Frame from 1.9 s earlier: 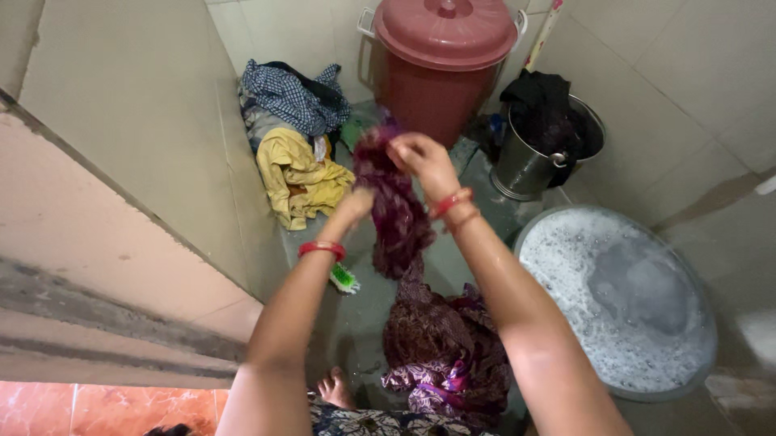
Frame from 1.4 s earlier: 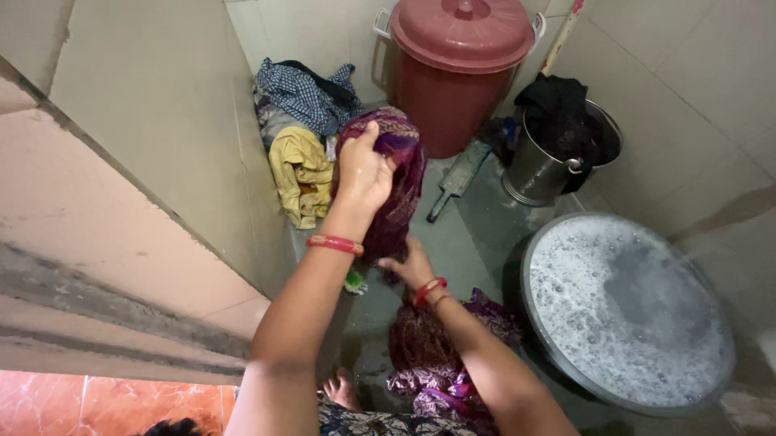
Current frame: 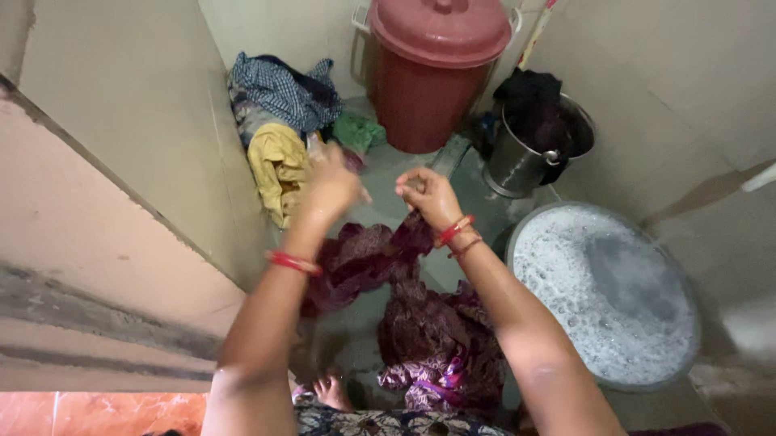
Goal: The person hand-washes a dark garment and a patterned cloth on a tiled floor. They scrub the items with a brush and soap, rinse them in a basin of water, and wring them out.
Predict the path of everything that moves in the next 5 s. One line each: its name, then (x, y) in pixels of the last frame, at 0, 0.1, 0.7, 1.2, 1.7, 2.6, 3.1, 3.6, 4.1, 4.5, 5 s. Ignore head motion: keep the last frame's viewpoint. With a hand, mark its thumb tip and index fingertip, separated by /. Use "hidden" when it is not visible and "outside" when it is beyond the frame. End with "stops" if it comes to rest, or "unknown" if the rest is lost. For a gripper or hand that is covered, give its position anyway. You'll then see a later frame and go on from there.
maroon and purple patterned cloth: (400, 272) (407, 278) (350, 237) (360, 248) (372, 246) (370, 265) (385, 271) (377, 260) (454, 143) (422, 239) (415, 245)
left hand: (372, 185)/(357, 166) (403, 227)/(398, 200) (303, 107)/(305, 96) (344, 117)/(339, 112) (274, 108)/(271, 99) (272, 93)/(259, 84) (332, 146)/(333, 125) (251, 84)/(232, 73) (444, 156)/(439, 126) (467, 339)/(479, 322) (361, 274)/(360, 270)
right hand: (400, 193)/(401, 188) (398, 174)/(401, 168) (386, 239)/(387, 233) (390, 207)/(392, 192) (458, 220)/(454, 215) (439, 362)/(446, 329) (450, 349)/(467, 315) (456, 235)/(468, 211) (545, 203)/(541, 202) (518, 269)/(510, 264) (547, 267)/(547, 260)

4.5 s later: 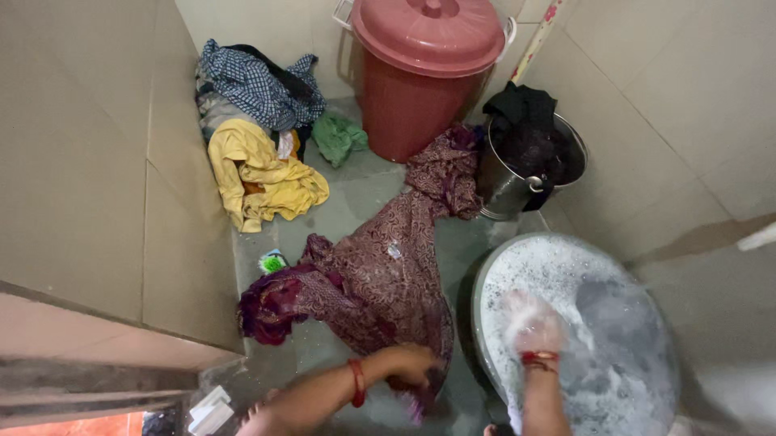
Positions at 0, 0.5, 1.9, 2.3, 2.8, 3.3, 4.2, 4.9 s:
maroon and purple patterned cloth: (388, 266) (383, 270) (396, 257) (395, 264) (401, 253) (404, 257) (406, 261) (404, 238)
scrub brush with green and white bristles: (273, 262) (273, 262) (293, 192) (312, 160) stops
left hand: (424, 382)/(440, 363) (321, 297)/(320, 292) (292, 199)/(311, 177) (275, 266)/(278, 259) (273, 283)/(271, 277) (292, 294)/(276, 280) (350, 268)/(344, 250) (323, 263)/(318, 254)
right hand: (485, 312)/(477, 305) (520, 307)/(521, 299) (385, 319)/(386, 295) (383, 318)/(382, 295) (400, 261)/(400, 245) (373, 301)/(364, 288) (418, 290)/(419, 284) (393, 276)/(390, 270)

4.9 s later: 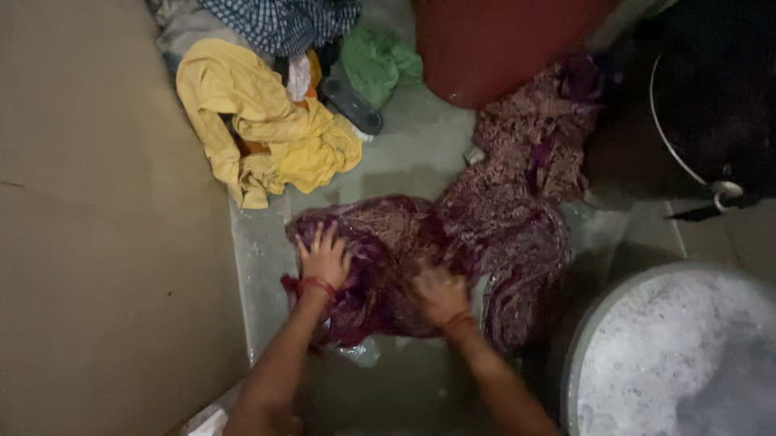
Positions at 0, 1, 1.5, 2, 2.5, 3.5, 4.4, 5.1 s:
maroon and purple patterned cloth: (461, 236) (482, 217) (481, 216) (460, 235) (457, 234) (462, 235) (468, 248) (456, 253)
left hand: (347, 255)/(341, 241) (372, 200)/(362, 172) (369, 325)/(376, 317) (304, 389)/(301, 383) (311, 379)/(303, 378) (310, 380)/(304, 377) (347, 304)/(335, 285) (313, 391)/(314, 383)
right hand: (437, 284)/(433, 273) (455, 265)/(456, 246) (446, 257)/(450, 244) (481, 254)/(480, 242) (460, 253)/(459, 240) (383, 294)/(375, 279) (444, 318)/(445, 295) (433, 288)/(434, 278)

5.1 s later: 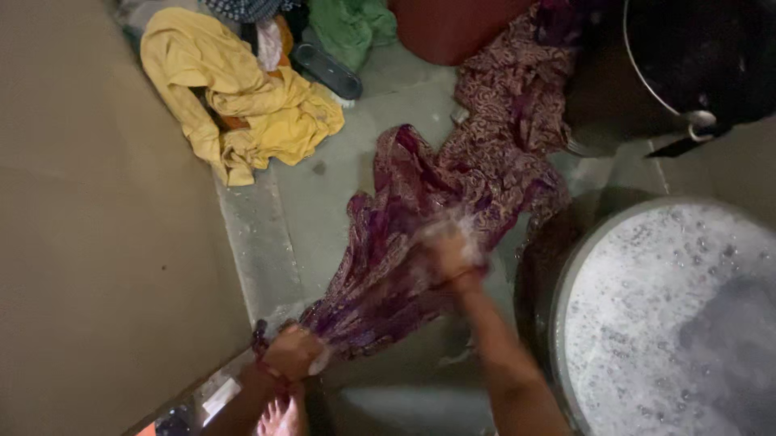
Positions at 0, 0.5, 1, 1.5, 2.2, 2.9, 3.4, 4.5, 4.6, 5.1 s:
maroon and purple patterned cloth: (449, 212) (448, 214) (447, 218) (464, 218) (473, 233) (470, 232) (443, 237) (452, 231) (437, 235) (427, 244)
blue soap bar: hidden hidden hidden hidden (504, 221) (500, 246) (502, 232) (502, 243) (499, 245) (486, 251)
left hand: (318, 353)/(319, 345) (315, 358)/(318, 346) (314, 356)/(314, 347) (410, 301)/(414, 249) (422, 318)/(436, 296) (437, 294)/(454, 279) (356, 346)/(387, 319) (428, 284)/(425, 271) (399, 319)/(401, 306) (343, 382)/(359, 357)
right hand: (428, 248)/(429, 239) (346, 275)/(349, 271) (377, 315)/(365, 307) (459, 314)/(454, 293) (496, 236)/(494, 216) (490, 261)/(497, 237) (486, 238)/(496, 222) (490, 251)/(496, 236) (437, 262)/(438, 261) (406, 267)/(403, 254)

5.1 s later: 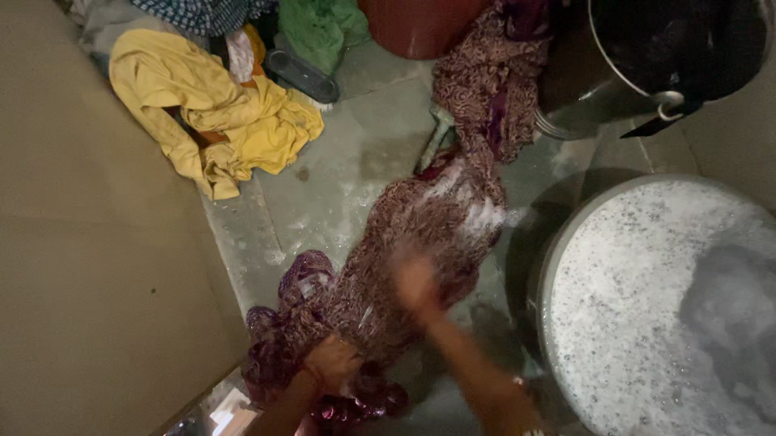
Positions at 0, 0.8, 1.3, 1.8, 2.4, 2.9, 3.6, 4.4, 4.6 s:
maroon and purple patterned cloth: (418, 242) (413, 260) (439, 237) (427, 254) (415, 262) (406, 264) (423, 233) (406, 266) (421, 250)
blue soap bar: (479, 245) (459, 257) (459, 257) (459, 257) (459, 257) hidden hidden hidden hidden
left hand: (345, 386)/(359, 360) (353, 374)/(358, 348) (413, 341)/(406, 295) (410, 364)/(390, 300) (415, 369)/(390, 299) (411, 363)/(387, 305) (385, 286)/(387, 265) (359, 346)/(348, 332) (359, 341)/(349, 326)
right hand: (399, 267)/(395, 254) (666, 372)/(672, 367) (534, 297)/(526, 286) outside (710, 240)/(719, 236) (457, 252)/(460, 240) (440, 248)/(447, 233) (423, 233)/(421, 218) (370, 268)/(372, 252)

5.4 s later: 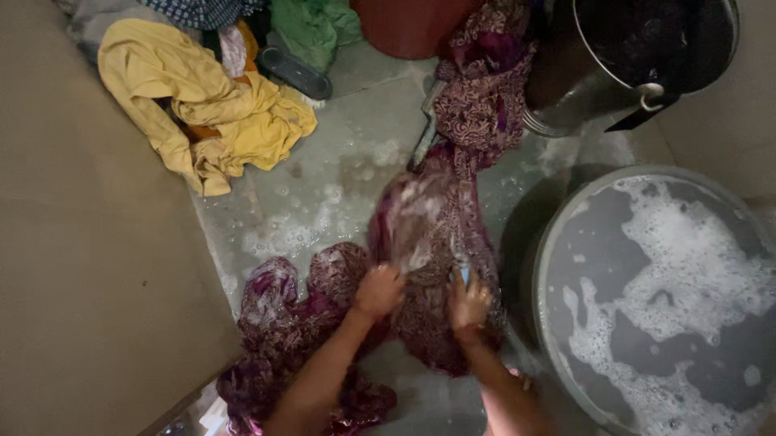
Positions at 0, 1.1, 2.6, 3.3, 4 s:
maroon and purple patterned cloth: (424, 248) (393, 266) (396, 273) (417, 249) (418, 229)
blue soap bar: (464, 274) (447, 206) (426, 249) (451, 267) (474, 285)
left hand: (402, 295)/(404, 275) (300, 344)/(303, 326) (342, 363)/(333, 345) (422, 217)/(413, 160) (403, 180)/(414, 179)
right hand: (447, 291)/(444, 272) (436, 223)/(438, 212) (431, 259)/(419, 240) (465, 293)/(467, 277) (466, 298)/(465, 278)

